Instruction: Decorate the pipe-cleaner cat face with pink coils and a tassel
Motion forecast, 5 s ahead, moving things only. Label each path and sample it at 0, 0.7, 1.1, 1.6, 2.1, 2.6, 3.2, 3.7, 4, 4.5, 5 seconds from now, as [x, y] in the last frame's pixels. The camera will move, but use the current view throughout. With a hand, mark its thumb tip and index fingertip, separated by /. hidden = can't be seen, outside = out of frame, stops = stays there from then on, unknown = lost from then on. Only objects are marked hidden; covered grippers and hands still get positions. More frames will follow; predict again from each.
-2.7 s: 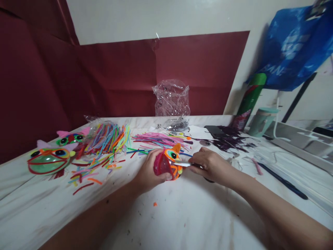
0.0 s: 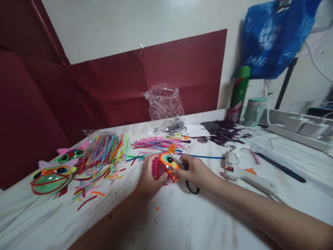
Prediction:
left hand: [164, 173]/[159, 156] [171, 174]/[161, 156] [169, 173]/[161, 156] [166, 174]/[159, 157] [167, 173]/[160, 157] [167, 173]/[160, 157] [168, 174]/[162, 156] [169, 174]/[161, 156] [168, 173]/[160, 157] [166, 176]/[157, 152] [159, 166]/[150, 153]
right hand: [174, 169]/[184, 168] [173, 174]/[179, 169] [173, 173]/[180, 170] [172, 171]/[181, 167] [171, 171]/[181, 167] [172, 172]/[181, 168] [171, 172]/[180, 168] [172, 173]/[180, 168] [171, 172]/[180, 167] [170, 165]/[179, 165] [170, 168]/[170, 167]

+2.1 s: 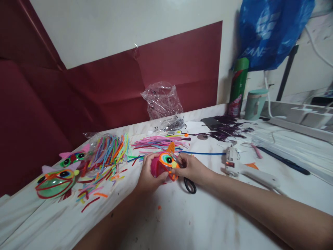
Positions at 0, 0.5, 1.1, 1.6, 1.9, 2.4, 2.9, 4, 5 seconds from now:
left hand: [167, 172]/[159, 156] [167, 172]/[159, 156] [168, 173]/[161, 155] [169, 173]/[160, 156] [168, 172]/[160, 156] [167, 175]/[156, 152] [159, 166]/[149, 153] [166, 170]/[154, 155] [161, 165]/[154, 157]
right hand: [171, 170]/[181, 166] [172, 171]/[181, 166] [171, 171]/[180, 166] [172, 171]/[180, 166] [171, 171]/[180, 166] [170, 164]/[179, 164] [170, 167]/[170, 166] [169, 168]/[170, 159] [169, 170]/[170, 159]

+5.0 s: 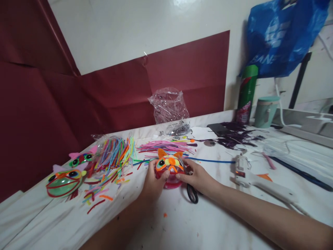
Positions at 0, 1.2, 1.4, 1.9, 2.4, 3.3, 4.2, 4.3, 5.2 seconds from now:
black-handled scissors: [190, 185] [202, 179] [204, 178] [213, 174] stops
left hand: [167, 170]/[160, 161] [164, 171]/[155, 157] [163, 170]/[154, 156] [170, 182]/[161, 158] [170, 177]/[161, 159] [166, 171]/[164, 160] [165, 169]/[166, 161] [166, 171]/[166, 162] [165, 169]/[165, 161]

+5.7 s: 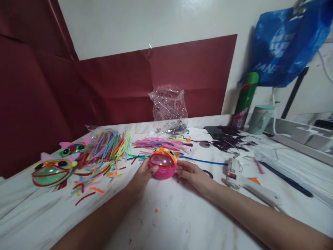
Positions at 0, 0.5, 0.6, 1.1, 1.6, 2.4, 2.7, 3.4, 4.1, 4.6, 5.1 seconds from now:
pink and orange pipe-cleaner cat face: [162, 164] [164, 164] [164, 162] [163, 162] [163, 162] [163, 162] [163, 162] [165, 164] [164, 166] [168, 169] [168, 168]
left hand: [159, 164]/[158, 157] [163, 173]/[156, 155] [164, 176]/[155, 155] [143, 158]/[139, 161] unknown
right hand: [174, 172]/[171, 165] [175, 170]/[172, 162] [177, 169]/[174, 158] [181, 160]/[186, 166] [189, 155]/[191, 163] [187, 156]/[189, 163] [184, 158]/[187, 164] [176, 169]/[174, 163] [175, 175]/[172, 163] [177, 177]/[176, 165] [175, 178]/[174, 166]

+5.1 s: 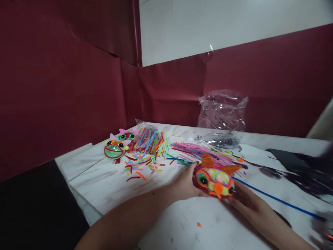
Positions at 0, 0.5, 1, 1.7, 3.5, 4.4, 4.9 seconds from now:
pink and orange pipe-cleaner cat face: [214, 180] [205, 177] [206, 174] [207, 177] [213, 179] [201, 172] [201, 174]
left hand: [212, 202]/[200, 161] [209, 195]/[197, 164] [207, 189]/[194, 159] [203, 191]/[192, 160] [209, 176]/[203, 162] [206, 168]/[197, 160] [205, 166]/[197, 160]
right hand: [225, 195]/[220, 181] [222, 198]/[218, 173] [224, 196]/[221, 173] [226, 194]/[222, 174] [224, 191]/[224, 172] [227, 197]/[224, 187] [258, 184]/[252, 184]

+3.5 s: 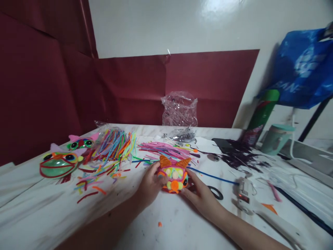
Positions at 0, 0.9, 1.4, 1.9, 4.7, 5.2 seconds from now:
pink and orange pipe-cleaner cat face: [173, 178] [164, 174] [164, 175] [163, 173] hidden hidden
white hot glue gun: [255, 205] [255, 205] [255, 205] [255, 205] [260, 197] [279, 178]
left hand: [169, 176]/[165, 163] [166, 169]/[160, 162] [165, 167]/[160, 162] [163, 165]/[159, 161] unknown
right hand: [181, 187]/[182, 168] [185, 191]/[183, 182] [206, 172]/[203, 173] [233, 154]/[233, 151] [289, 212]/[274, 195] [292, 180]/[290, 175]

